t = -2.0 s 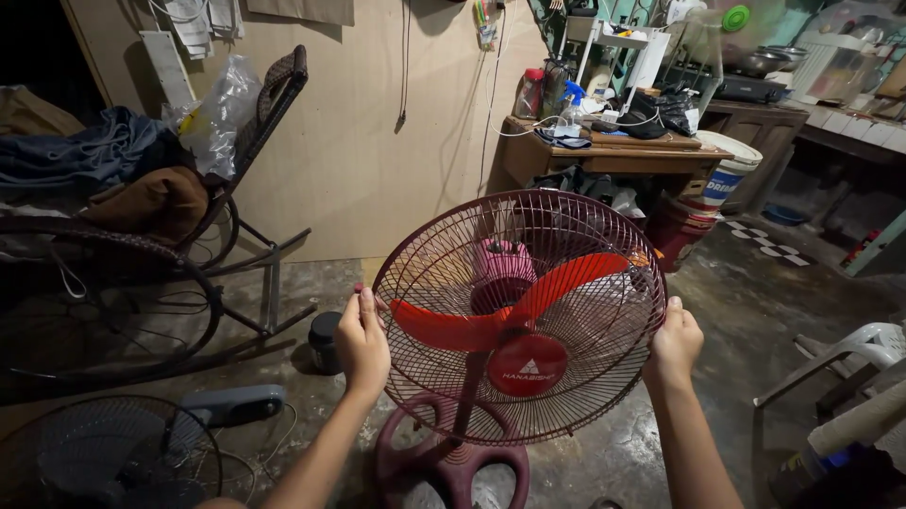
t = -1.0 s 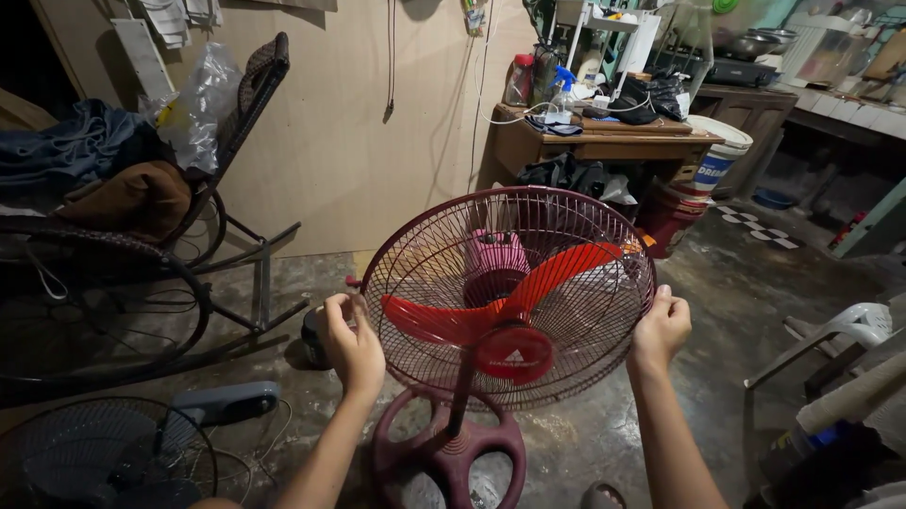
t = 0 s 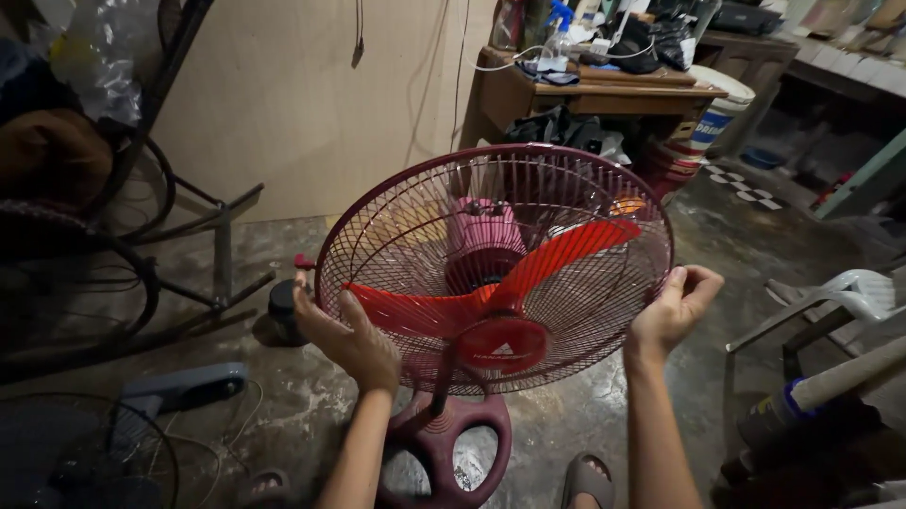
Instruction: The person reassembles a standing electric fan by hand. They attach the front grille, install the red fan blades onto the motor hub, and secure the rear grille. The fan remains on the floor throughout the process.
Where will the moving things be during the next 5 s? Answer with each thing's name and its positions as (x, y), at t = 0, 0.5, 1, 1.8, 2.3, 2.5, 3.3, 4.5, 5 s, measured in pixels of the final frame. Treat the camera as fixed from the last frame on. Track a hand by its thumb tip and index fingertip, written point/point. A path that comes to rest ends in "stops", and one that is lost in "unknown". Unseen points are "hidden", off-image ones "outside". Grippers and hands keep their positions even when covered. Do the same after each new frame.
maroon front fan grille: (497, 290) (498, 292) (507, 284) (501, 295) (500, 294) (495, 291) (505, 289) (470, 296) (465, 279)
left hand: (344, 292)/(305, 284) (347, 287)/(316, 286) (303, 255)/(332, 255) (310, 267)/(325, 261) (310, 272)/(325, 261) (310, 278)/(326, 268) (431, 282)/(365, 227) (402, 372)/(422, 371) (393, 372)/(411, 354)
right hand: (683, 270)/(680, 274) (677, 272)/(666, 273) (551, 384)/(520, 368) (552, 369)/(533, 334) (547, 368)/(532, 340) (551, 363)/(533, 336) (575, 367)/(559, 340) (671, 217)/(657, 235) (677, 229)/(653, 241)

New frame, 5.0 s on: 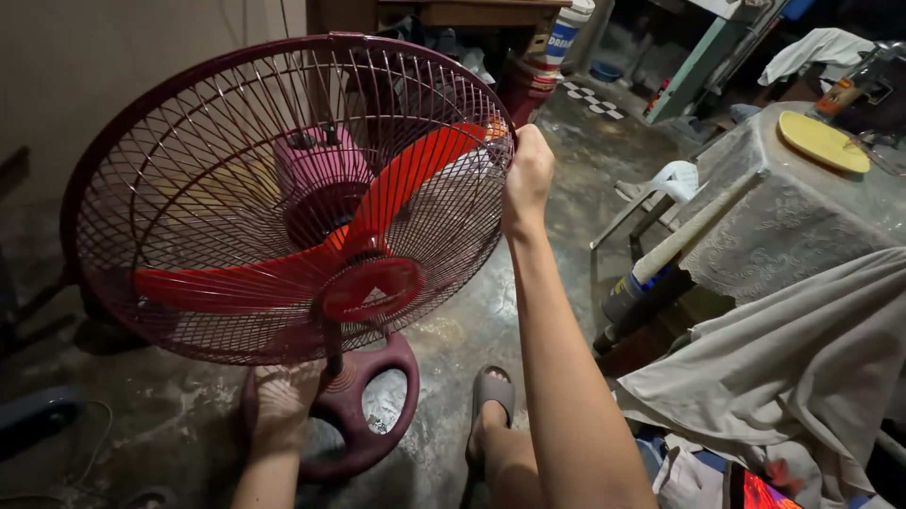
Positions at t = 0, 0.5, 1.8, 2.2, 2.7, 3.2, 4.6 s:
maroon front fan grille: (319, 226) (311, 223) (367, 213) (359, 227) (375, 230) (368, 223) (370, 222)
left hand: (267, 347)/(284, 322) (209, 332)/(241, 317) (44, 280)/(112, 246) (127, 252)/(136, 234) (86, 192)/(129, 217) (100, 172)/(123, 199) (11, 255)/(71, 273)
right hand: (527, 132)/(506, 148) (542, 133)/(525, 143) (525, 235)/(507, 226) (541, 134)/(519, 134) (550, 132)/(530, 137) (551, 152)/(521, 156) (462, 265)/(436, 251)

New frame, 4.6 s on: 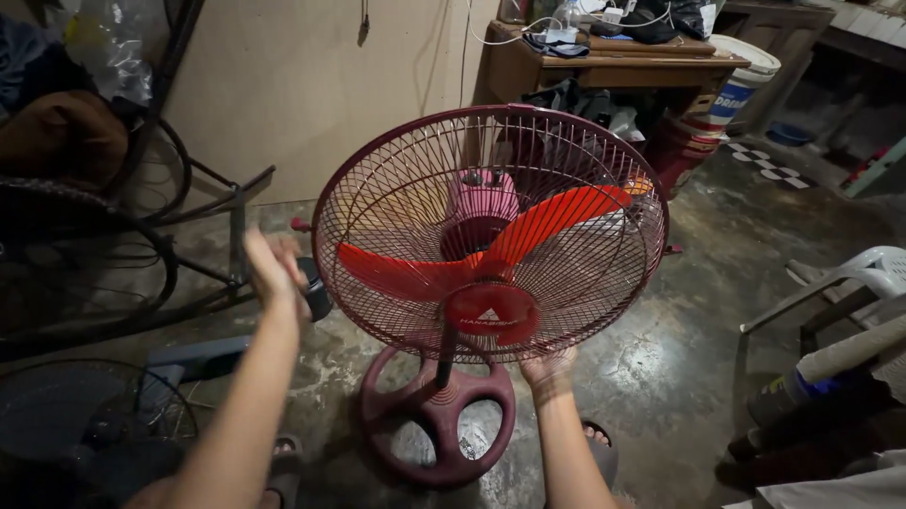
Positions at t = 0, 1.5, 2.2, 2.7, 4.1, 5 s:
maroon front fan grille: (490, 257) (496, 250) (496, 266) (501, 309) (297, 499) (379, 408)
left hand: (260, 233)/(285, 252) (368, 325)/(385, 325) (319, 293)/(339, 288) (307, 284)/(316, 254) (293, 434)/(289, 433) (322, 438)/(322, 437)
right hand: (568, 313)/(544, 295) (554, 324)/(525, 303) (558, 339)/(538, 321) (564, 340)/(539, 329) (467, 477)/(471, 485) (491, 461)/(490, 477)

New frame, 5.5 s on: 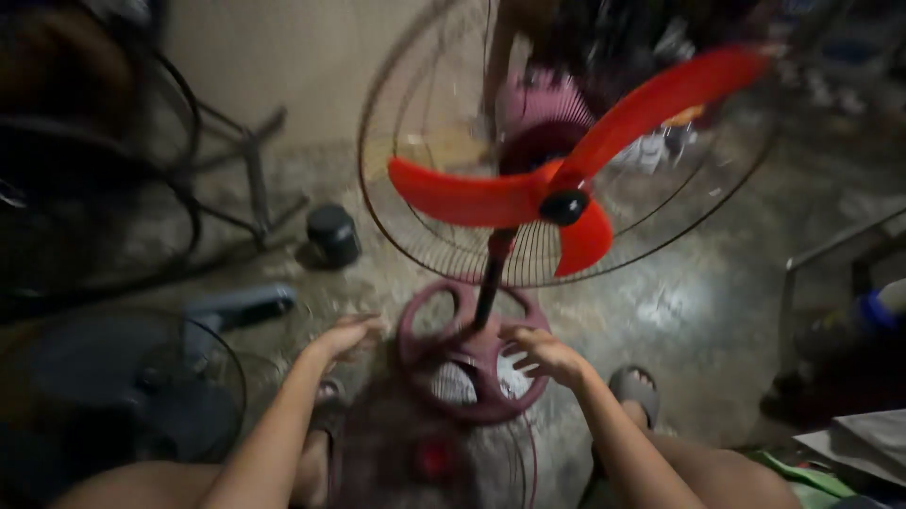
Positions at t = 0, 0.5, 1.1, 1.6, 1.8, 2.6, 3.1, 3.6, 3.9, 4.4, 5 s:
black blade cap nut: (563, 206) (563, 206) (558, 213) (563, 207) (563, 206) (559, 211) (569, 204) (550, 198) (541, 205) (540, 207) (555, 205)
left hand: (381, 320)/(382, 320) (306, 199)/(408, 199) (420, 176)/(437, 169) (476, 221)/(497, 162) (470, 206)/(498, 162) (468, 210)/(497, 165) (476, 211)/(498, 167) (468, 218)/(486, 166) (468, 222)/(484, 168) (465, 224)/(482, 173) (471, 219)/(490, 168)
right hand: (506, 326)/(499, 334) (690, 253)/(575, 244) (577, 198)/(581, 201) (553, 200)/(554, 231) (547, 203)/(562, 224) (541, 212)/(571, 200) (552, 201)/(569, 230) (549, 203)/(568, 213) (537, 223)/(557, 192) (534, 218)/(559, 204) (549, 207)/(573, 206)

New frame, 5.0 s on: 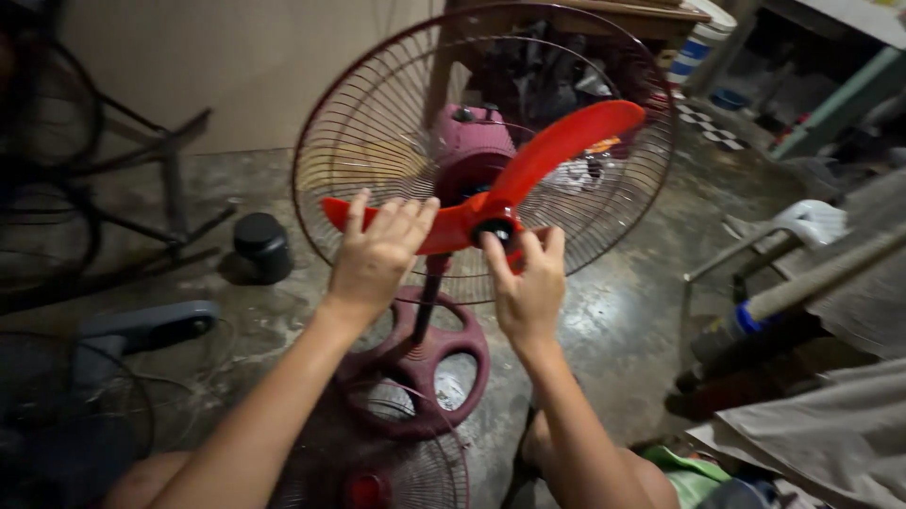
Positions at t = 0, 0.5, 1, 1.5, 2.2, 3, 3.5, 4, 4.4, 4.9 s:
right hand: (488, 239)/(511, 238) (481, 244)/(509, 241) (478, 244)/(506, 238) (482, 238)/(511, 235) (492, 242)/(520, 237) (481, 250)/(510, 218) (475, 252)/(515, 228) (477, 246)/(503, 251) (486, 239)/(492, 266) (482, 253)/(501, 238)

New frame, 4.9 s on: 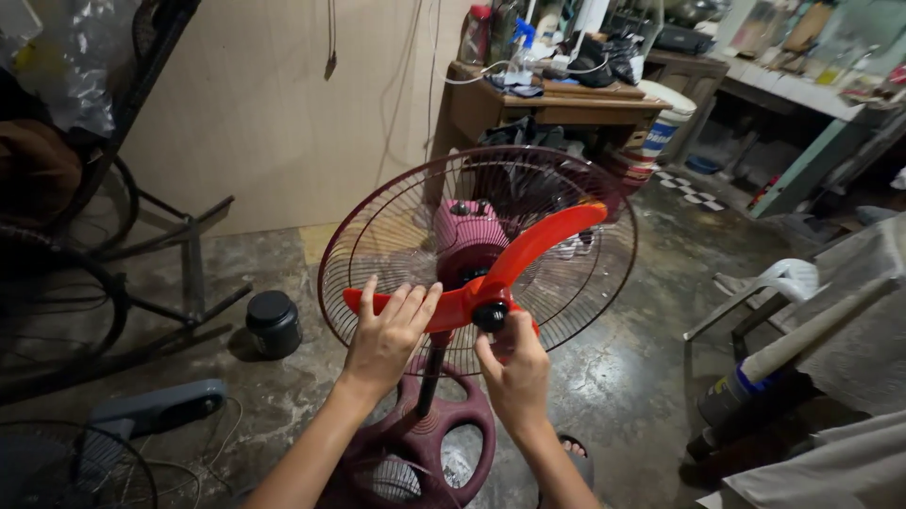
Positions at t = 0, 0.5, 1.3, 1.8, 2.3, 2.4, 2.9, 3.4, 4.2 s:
right hand: (483, 328)/(498, 315) (475, 322)/(506, 317) (478, 308)/(489, 335) (476, 312)/(494, 342) (482, 312)/(480, 347) (495, 308)/(473, 350) (482, 306)/(496, 314) (494, 308)/(479, 343) (508, 310)/(474, 352)

